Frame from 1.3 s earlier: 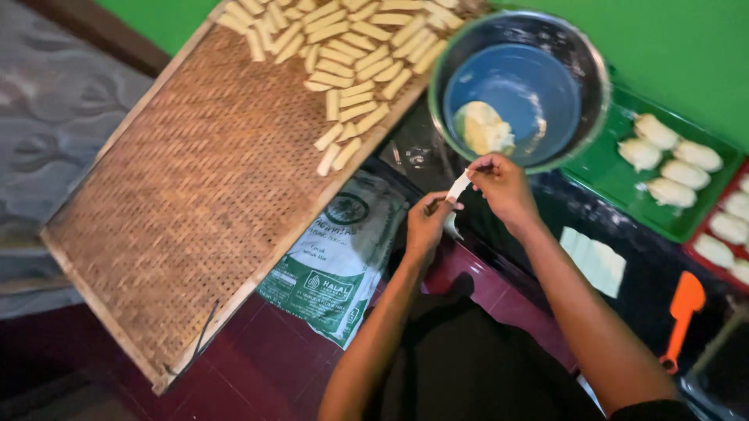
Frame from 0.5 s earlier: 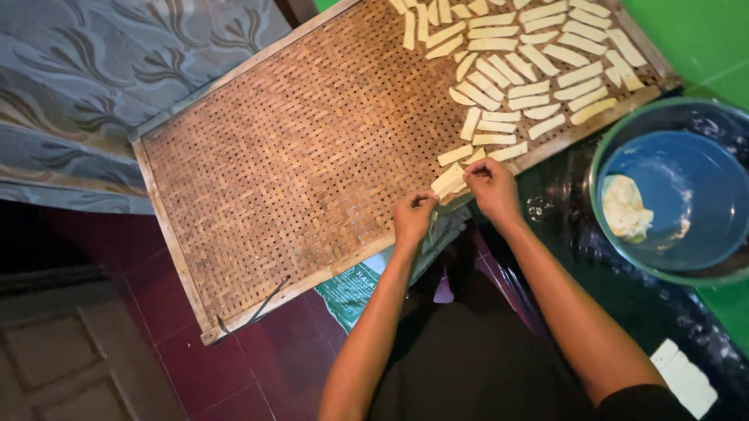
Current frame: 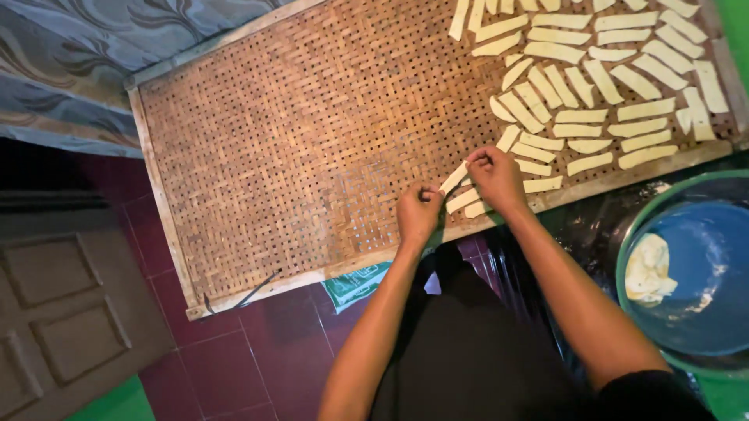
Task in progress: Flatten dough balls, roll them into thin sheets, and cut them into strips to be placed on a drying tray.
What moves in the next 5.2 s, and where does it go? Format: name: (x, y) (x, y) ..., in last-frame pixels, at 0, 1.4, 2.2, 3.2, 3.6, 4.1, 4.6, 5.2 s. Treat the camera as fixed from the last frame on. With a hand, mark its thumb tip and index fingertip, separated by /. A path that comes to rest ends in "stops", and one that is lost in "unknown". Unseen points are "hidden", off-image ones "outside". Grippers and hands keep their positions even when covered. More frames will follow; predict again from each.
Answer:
pale dough strip: (454, 178) (451, 167) (475, 163) stops
pale dough strip: hidden hidden (459, 158) (460, 161) (458, 160) (512, 130) stops
left hand: (442, 196)/(437, 193) (432, 176)/(431, 168) (444, 156)/(436, 143) (443, 173)/(442, 165) (443, 174)/(445, 169) (454, 173)/(450, 165) (540, 259)/(537, 256) (632, 365)/(633, 360)
right hand: (470, 169)/(468, 165) (469, 171)/(472, 168) (475, 166)/(470, 158) (473, 151)/(475, 146) (470, 152)/(475, 149) (507, 148)/(502, 143) (561, 265)/(554, 259) outside/(692, 416)

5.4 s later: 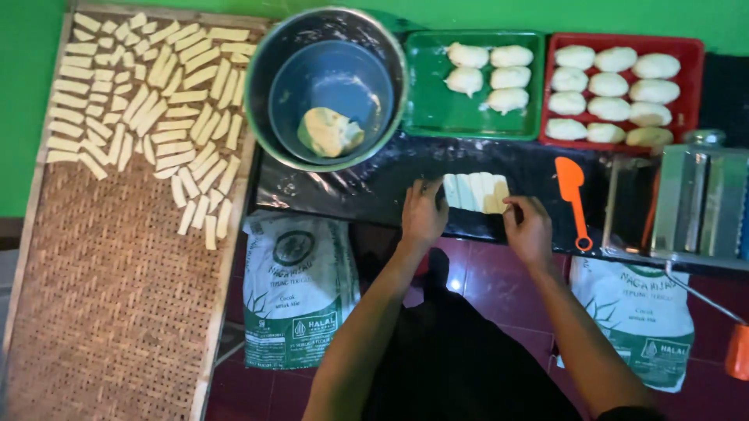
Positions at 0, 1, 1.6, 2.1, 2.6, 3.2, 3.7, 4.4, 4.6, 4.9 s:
pale dough strip: (465, 192) (447, 193) (429, 208) (412, 199) (329, 220) (256, 228) (224, 223) (217, 225) stops
pale dough strip: (451, 191) (445, 197) (431, 218) (414, 231) (339, 263) hidden hidden hidden hidden hidden
left hand: (444, 202)/(445, 182) (436, 188)/(438, 179) (427, 198)/(428, 192) (408, 215)/(406, 201) (326, 242)/(325, 237) (247, 252)/(244, 252) (202, 246)/(203, 245) (183, 250)/(188, 249) (181, 249)/(187, 249) (173, 253)/(180, 253)
right hand: (509, 211)/(505, 205) (474, 189)/(468, 172) (460, 189)/(465, 186) (413, 201)/(409, 194) (316, 218)/(311, 212) (227, 225)/(222, 223) (187, 220)/(185, 218) (170, 218)/(167, 219) stops

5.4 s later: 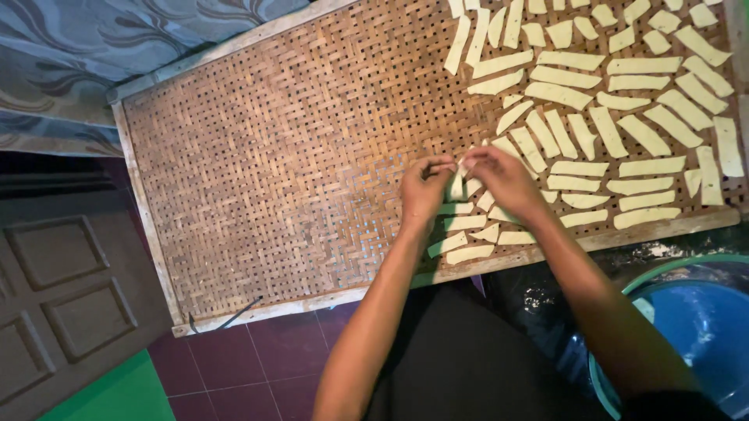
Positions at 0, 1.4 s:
pale dough strip: (460, 167) (483, 112)
left hand: (452, 170)/(450, 158) (461, 115)/(461, 100)
right hand: (469, 168)/(464, 158) (498, 119)/(504, 104)

